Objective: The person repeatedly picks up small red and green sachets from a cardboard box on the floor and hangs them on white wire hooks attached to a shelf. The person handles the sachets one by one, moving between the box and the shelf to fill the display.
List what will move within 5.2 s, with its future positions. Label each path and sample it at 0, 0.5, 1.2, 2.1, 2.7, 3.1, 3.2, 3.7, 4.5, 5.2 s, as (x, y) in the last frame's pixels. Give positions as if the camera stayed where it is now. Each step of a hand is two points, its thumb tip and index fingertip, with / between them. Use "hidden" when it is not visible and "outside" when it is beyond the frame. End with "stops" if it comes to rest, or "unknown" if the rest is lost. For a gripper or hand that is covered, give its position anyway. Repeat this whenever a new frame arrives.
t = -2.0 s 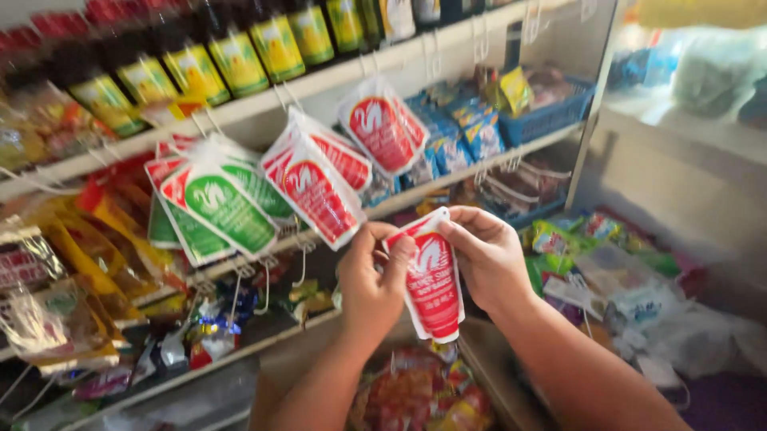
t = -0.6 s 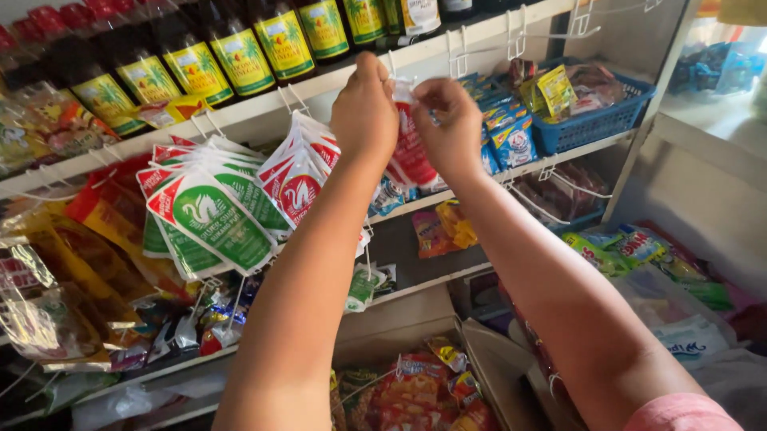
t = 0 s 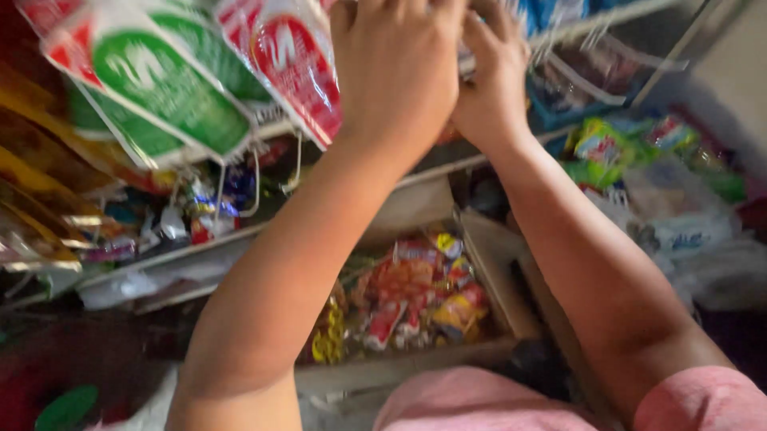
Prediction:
red soy sauce sachet: (383, 324) (383, 324) (398, 290) (548, 147) outside outside outside outside hidden hidden
red soy sauce sachet: (412, 316) (412, 316) hidden hidden hidden hidden hidden hidden hidden (417, 287)
left hand: (441, 26)/outside (394, 285)/(404, 275) (401, 303)/(384, 275) (543, 100)/(551, 40) outside outside outside outside (418, 297)/(416, 288) (418, 308)/(409, 288)
right hand: (446, 61)/(447, 8) (432, 261)/(426, 246) (412, 284)/(408, 291) (555, 98)/(532, 97) outside outside outside outside (444, 283)/(444, 278) (436, 278)/(422, 287)

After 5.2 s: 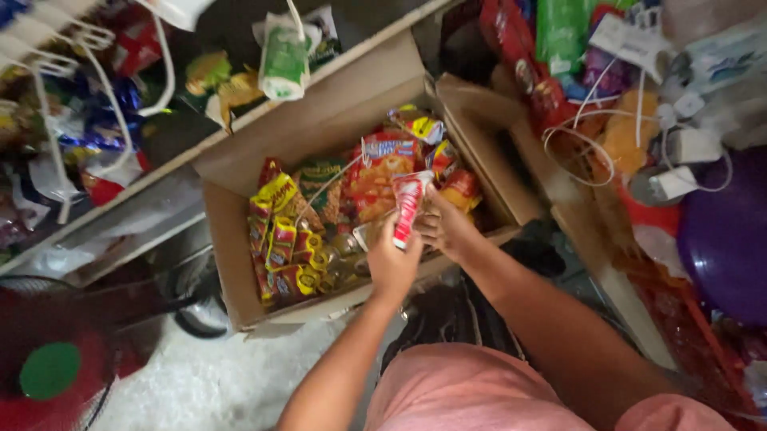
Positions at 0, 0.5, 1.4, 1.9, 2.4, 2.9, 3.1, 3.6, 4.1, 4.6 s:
red soy sauce sachet: (409, 208) (458, 142) outside outside outside outside hidden hidden hidden hidden
left hand: (415, 233)/(399, 211) (473, 198)/(442, 176) unknown
right hand: (430, 191)/(414, 204) (487, 122)/(473, 116) unknown

